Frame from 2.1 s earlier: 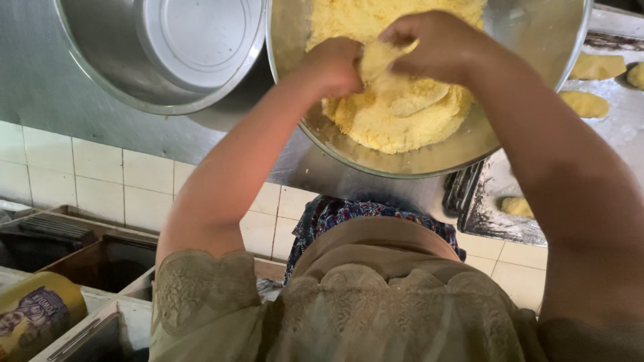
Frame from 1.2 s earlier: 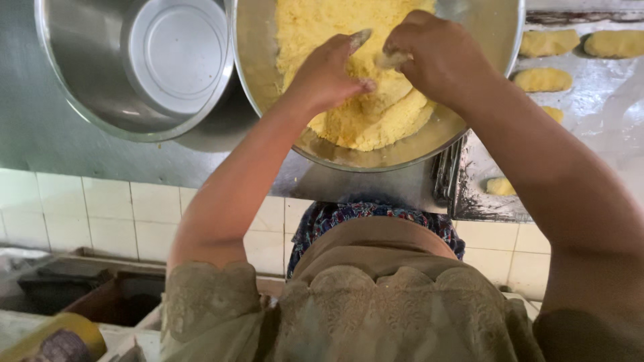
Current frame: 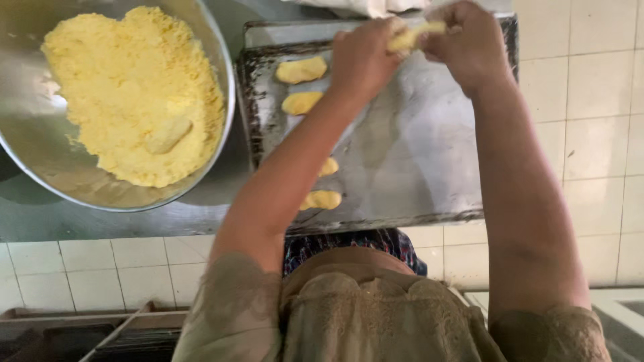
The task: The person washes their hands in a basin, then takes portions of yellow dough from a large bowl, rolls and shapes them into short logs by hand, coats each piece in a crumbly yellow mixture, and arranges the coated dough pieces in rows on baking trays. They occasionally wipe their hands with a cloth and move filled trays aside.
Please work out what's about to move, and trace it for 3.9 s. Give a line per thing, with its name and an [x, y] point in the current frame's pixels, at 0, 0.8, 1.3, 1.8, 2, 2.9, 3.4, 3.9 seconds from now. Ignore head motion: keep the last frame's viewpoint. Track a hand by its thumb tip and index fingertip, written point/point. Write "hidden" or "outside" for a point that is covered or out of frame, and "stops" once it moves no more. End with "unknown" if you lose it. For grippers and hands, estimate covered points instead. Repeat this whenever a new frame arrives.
crumb-coated dough log: [415, 36] [423, 62] [416, 57] [431, 56] stops
crumb-coated dough log: [168, 135] [168, 135] [168, 135] [168, 135] [168, 135] [199, 137] [143, 115] [187, 124]
left hand: [401, 56]/[397, 30] [407, 85]/[412, 45] [409, 95]/[405, 63] [418, 68]/[416, 31] [270, 67]/[255, 33] [205, 141]/[200, 124] [162, 133]/[165, 103] [188, 138]/[195, 106]
right hand: [420, 39]/[427, 29] [429, 68]/[440, 46] [416, 87]/[418, 56] [420, 62]/[418, 22] [311, 76]/[296, 53] [233, 140]/[230, 120] [171, 127]/[163, 106] [196, 130]/[183, 111]

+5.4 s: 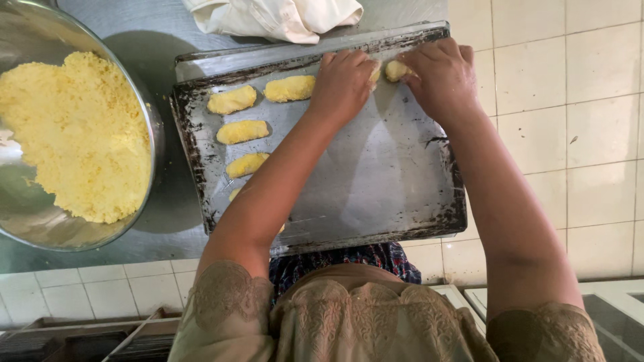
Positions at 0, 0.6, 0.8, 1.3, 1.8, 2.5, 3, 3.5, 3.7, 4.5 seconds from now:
left hand: [374, 85]/[379, 62] [407, 102]/[411, 65] [420, 101]/[420, 61] [342, 53]/[338, 4] [138, 135]/[123, 102] [159, 165]/[156, 139] [108, 167]/[115, 162] [112, 157]/[114, 158] [122, 149]/[119, 153] [129, 153]/[132, 138]
right hand: [405, 81]/[402, 61] [418, 92]/[420, 57] [425, 95]/[428, 57] [361, 62]/[352, 20] [151, 140]/[120, 97] [161, 172]/[171, 134] [122, 138]/[119, 135] [148, 149]/[151, 142] [146, 144]/[141, 138] [166, 136]/[155, 120]

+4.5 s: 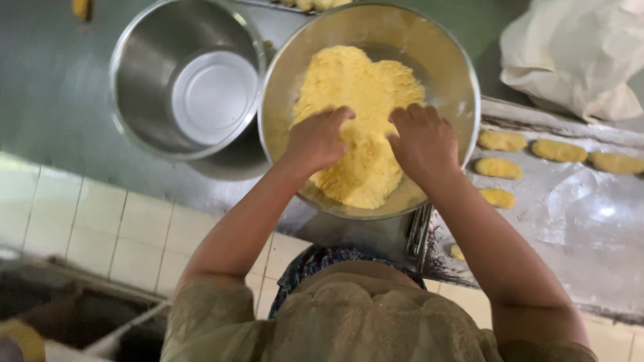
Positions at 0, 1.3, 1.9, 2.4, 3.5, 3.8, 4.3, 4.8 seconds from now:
white cloth: [572, 58] [576, 14] outside hidden hidden hidden hidden hidden
steel basin with water: [188, 78] [188, 78] [188, 78] [188, 78] [189, 75] [155, 46] outside [149, 1]
small orange-yellow piece: [80, 9] [80, 9] [80, 9] [80, 9] [80, 9] [80, 9] outside outside
left hand: [339, 146]/[342, 134] [620, 11]/outside outside [406, 181]/[423, 144] [145, 88]/[141, 70] [110, 61]/[107, 43] [94, 21]/[87, 1] [119, 28]/[114, 1]
right hand: [390, 146]/[384, 129] [599, 12]/[603, 3] [622, 6]/outside [434, 165]/[447, 139] [244, 141]/[263, 120] [209, 113]/[226, 92] [198, 52]/[201, 42] [192, 57]/[202, 48]

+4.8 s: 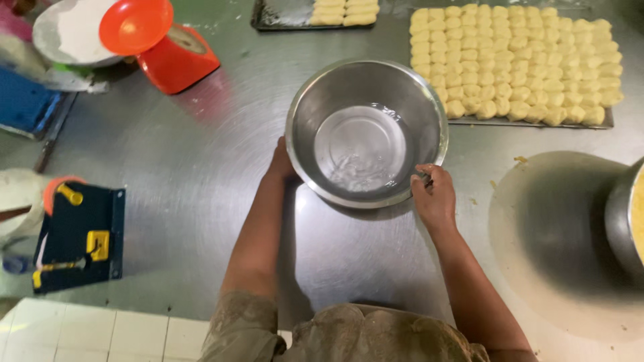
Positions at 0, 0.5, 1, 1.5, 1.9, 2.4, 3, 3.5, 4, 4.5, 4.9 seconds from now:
steel basin with water: [366, 133] [366, 135] [358, 138] [359, 135] [375, 139] [460, 195] [489, 241] stops
small orange-yellow piece: [280, 124] [264, 113] [488, 118] outside outside hidden hidden hidden hidden hidden hidden
baking tray with two rows of plain dough logs: [314, 14] [314, 14] [314, 14] [314, 14] [261, 93] [287, 169] [292, 197] [292, 193] [285, 194] stops
bunch of plain dough logs: hidden hidden hidden hidden [306, 232] [306, 232] [306, 232] [309, 235] [313, 234] [325, 237] [377, 239]
bunch of plain dough logs: hidden hidden hidden hidden hidden [343, 225] [343, 225] [352, 226] [343, 232] [353, 231] [497, 260]
left hand: [318, 159]/[308, 134] [277, 124]/[267, 103] [426, 194]/[423, 169] [409, 185]/[400, 174] [312, 188]/[305, 173] [238, 221]/[215, 207] [318, 246]/[291, 212] [320, 237]/[300, 214] [330, 243]/[319, 224] [328, 229]/[322, 211] [478, 234]/[481, 229]
right hand: [414, 179]/[419, 168] [418, 167]/[422, 149] [497, 112]/[495, 106] outside [439, 153]/[443, 125] [540, 213]/[542, 191] [398, 268]/[411, 228] [349, 229]/[364, 213] [347, 221]/[360, 216] [357, 229]/[365, 213] [487, 253]/[497, 235]

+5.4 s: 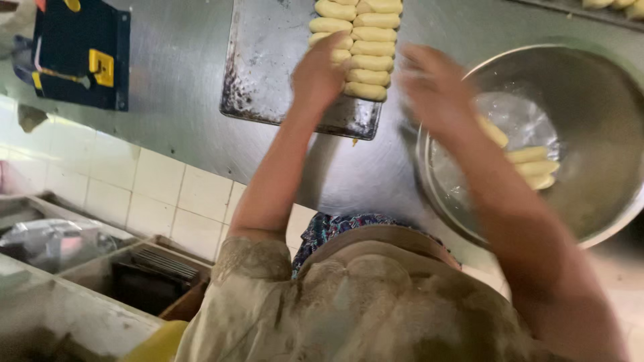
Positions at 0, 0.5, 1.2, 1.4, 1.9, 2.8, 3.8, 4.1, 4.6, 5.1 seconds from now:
bunch of plain dough logs: [332, 52] [329, 74] [333, 69] [329, 72] [446, 154] [425, 190] [435, 173] [426, 191] [433, 193] [424, 170]
bunch of plain dough logs: [368, 77] [372, 82] [356, 77] [346, 79] [486, 164] [472, 206] [476, 181] [484, 210] [522, 211] [503, 211]
left hand: [352, 64]/[340, 36] [336, 79]/[302, 52] [335, 73]/[327, 55] [333, 68]/[326, 51] [436, 143]/[459, 129] [429, 198]/[443, 176] [426, 174]/[456, 157] [415, 200]/[441, 188] [426, 204]/[445, 201] [428, 186]/[445, 176]
right hand: [407, 83]/[408, 49] [369, 75]/[415, 67] [353, 74]/[375, 63] [352, 80]/[359, 58] [484, 166]/[505, 140] [478, 226]/[474, 171] [482, 197]/[479, 159] [477, 219]/[462, 184] [509, 223]/[481, 197] [497, 226]/[460, 194]

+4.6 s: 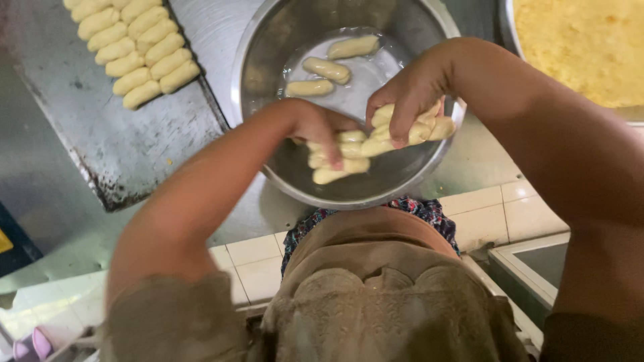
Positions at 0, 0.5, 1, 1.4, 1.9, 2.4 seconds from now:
bunch of plain dough logs: [337, 156] [301, 148] outside [579, 41] stops
bunch of plain dough logs: [411, 127] [391, 139] outside outside hidden hidden
bunch of wet dough logs: [327, 69] [327, 69] [327, 69] [327, 69] [312, 74] [326, 140]
left hand: [331, 172]/[357, 153] [305, 164]/[329, 137] outside outside [321, 108]/[313, 68] [313, 152]/[327, 127]
right hand: [400, 148]/[377, 133] [386, 161]/[354, 144] [605, 21]/outside [612, 3]/outside [328, 95]/[316, 41] [362, 136]/[331, 97]

